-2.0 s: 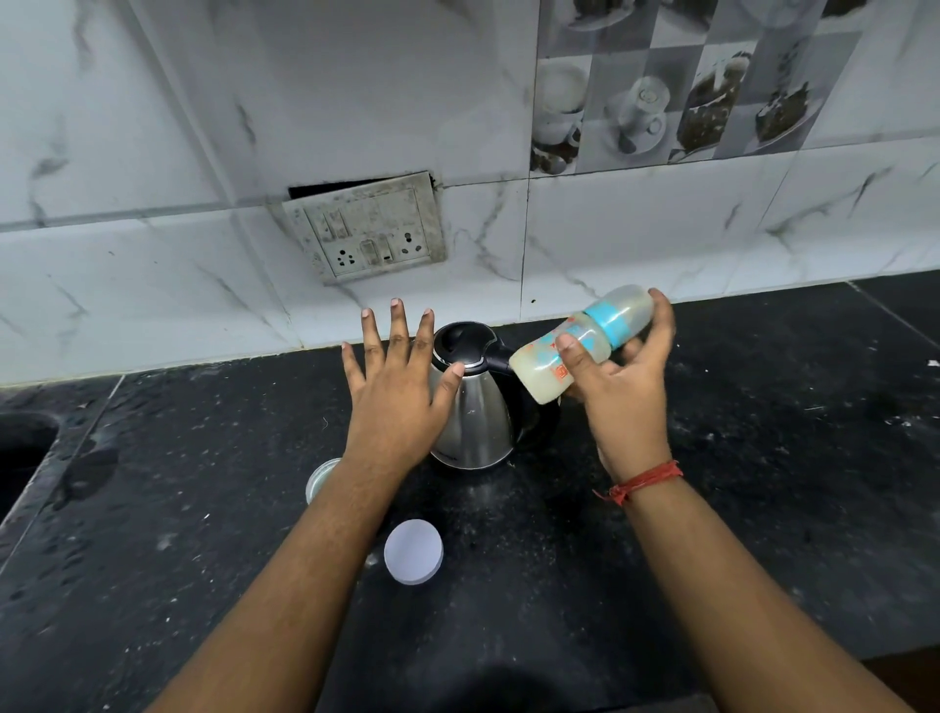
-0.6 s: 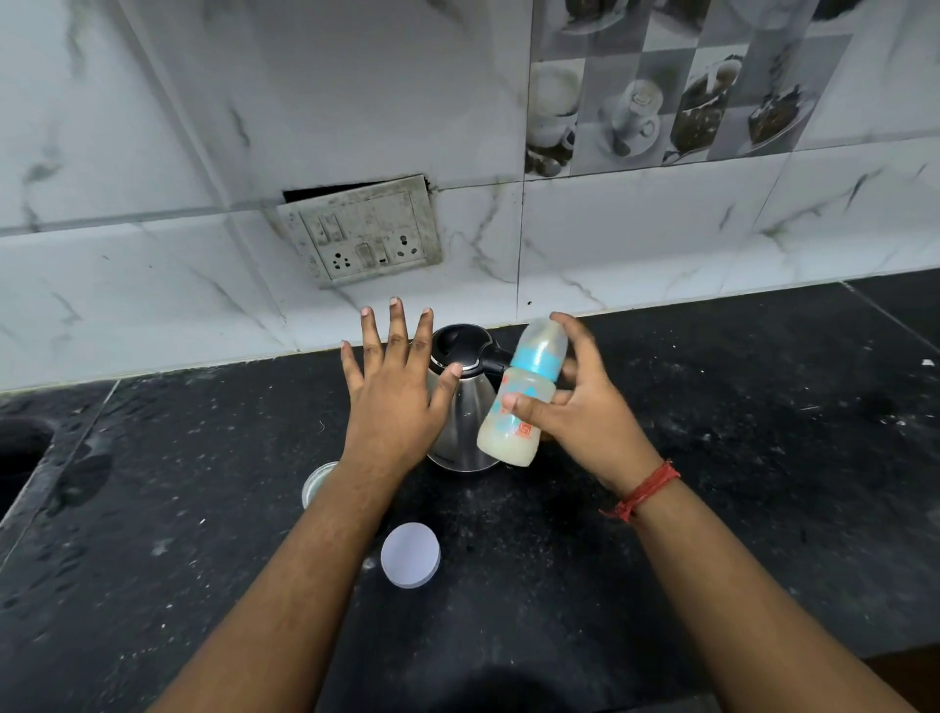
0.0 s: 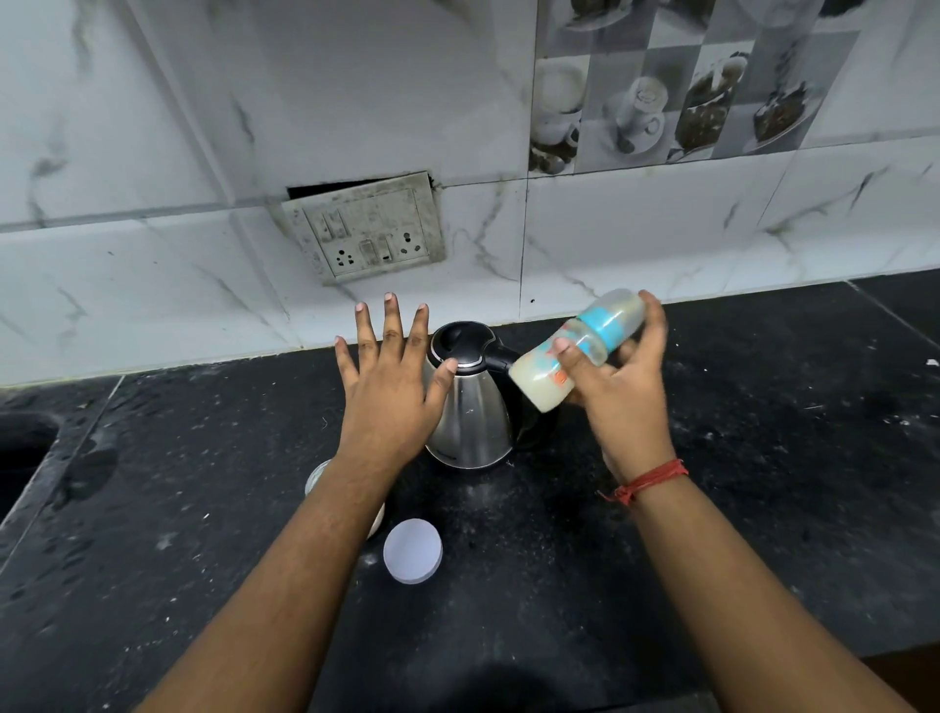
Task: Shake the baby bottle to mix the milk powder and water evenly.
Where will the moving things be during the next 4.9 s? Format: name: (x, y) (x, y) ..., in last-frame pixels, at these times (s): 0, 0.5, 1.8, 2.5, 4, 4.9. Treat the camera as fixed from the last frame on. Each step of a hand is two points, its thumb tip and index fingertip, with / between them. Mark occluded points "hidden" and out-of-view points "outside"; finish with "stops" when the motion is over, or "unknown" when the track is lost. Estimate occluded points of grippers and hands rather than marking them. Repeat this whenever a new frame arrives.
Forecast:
baby bottle with blue collar: (577, 348) (585, 341) (562, 320) (566, 329) (568, 345) (586, 337)
left hand: (450, 359)/(418, 304) (449, 357)/(415, 304) (445, 348)/(410, 287) stops
right hand: (558, 347)/(636, 294) (563, 340)/(644, 290) (545, 321)/(623, 253) (544, 335)/(618, 265) (545, 344)/(624, 281) (555, 341)/(645, 279)

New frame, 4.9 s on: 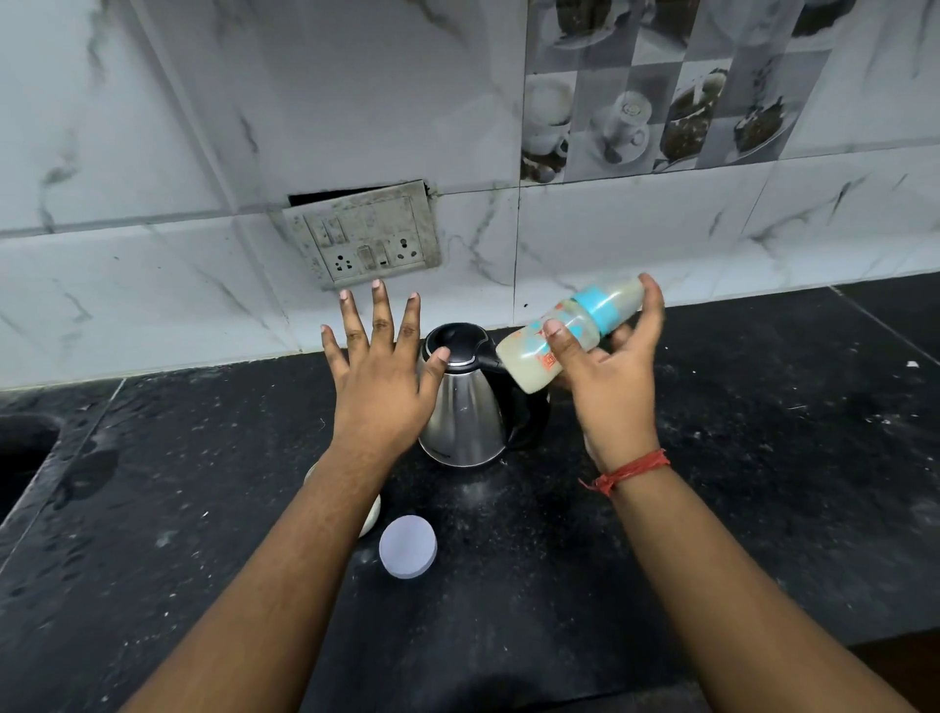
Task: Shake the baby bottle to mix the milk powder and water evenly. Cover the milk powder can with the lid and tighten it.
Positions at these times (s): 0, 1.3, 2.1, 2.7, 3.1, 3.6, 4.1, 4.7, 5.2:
baby bottle with blue collar: (571, 334) (545, 346) (577, 333) (515, 382) (512, 418) (515, 473) (515, 489) stops
left hand: (443, 347)/(409, 293) (444, 343)/(410, 290) (441, 340)/(407, 287) (443, 343)/(409, 288) (449, 367)/(418, 315) (476, 434)/(451, 384) (477, 467)/(455, 418) (480, 476)/(458, 422) (463, 468)/(438, 416)
right hand: (542, 337)/(627, 279) (525, 353)/(597, 288) (552, 335)/(633, 286) (500, 394)/(552, 314) (488, 439)/(544, 348) (497, 499)/(523, 446) (500, 512)/(518, 467) (508, 515)/(536, 454) (488, 482)/(522, 409)

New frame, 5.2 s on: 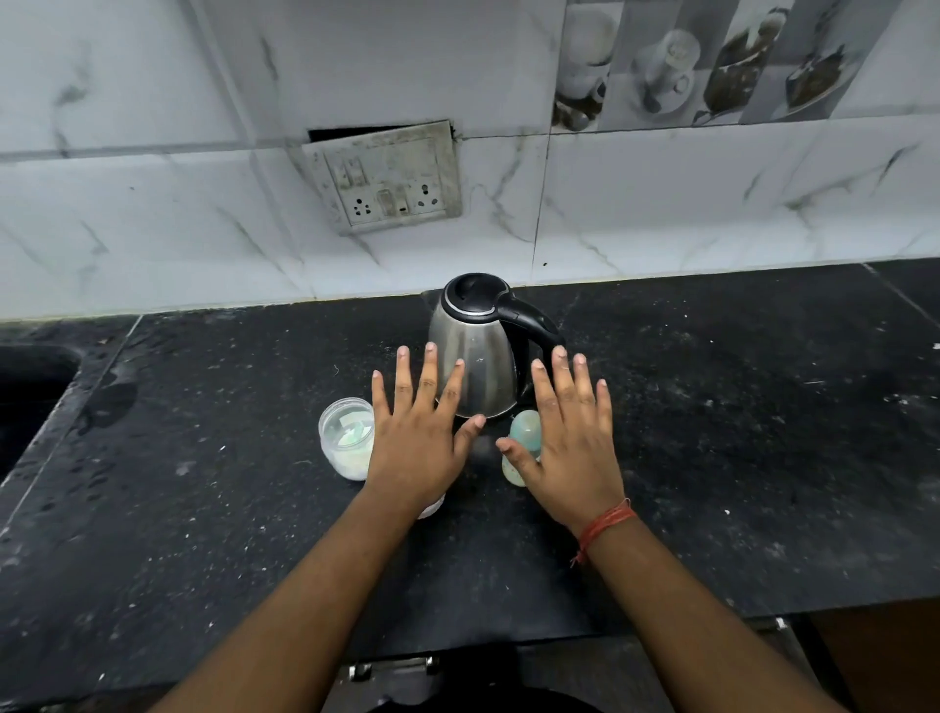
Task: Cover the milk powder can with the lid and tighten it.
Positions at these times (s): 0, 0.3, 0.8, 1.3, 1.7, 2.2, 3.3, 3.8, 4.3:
round lavender lid: (432, 507) (432, 507) (432, 507) (416, 461) (348, 407) (341, 428) stops
left hand: (477, 416)/(455, 365) (411, 417)/(383, 370) (345, 451)/(294, 392) (358, 463)/(303, 400) (369, 471)/(320, 403) (370, 463)/(352, 410) stops
right hand: (503, 429)/(541, 361) (423, 443)/(450, 370) (384, 507)/(410, 436) (395, 480)/(421, 428) (335, 435)/(342, 375) (346, 451)/(324, 403) (340, 440)/(373, 396) (344, 452)/(337, 394) (338, 451)/(340, 392)

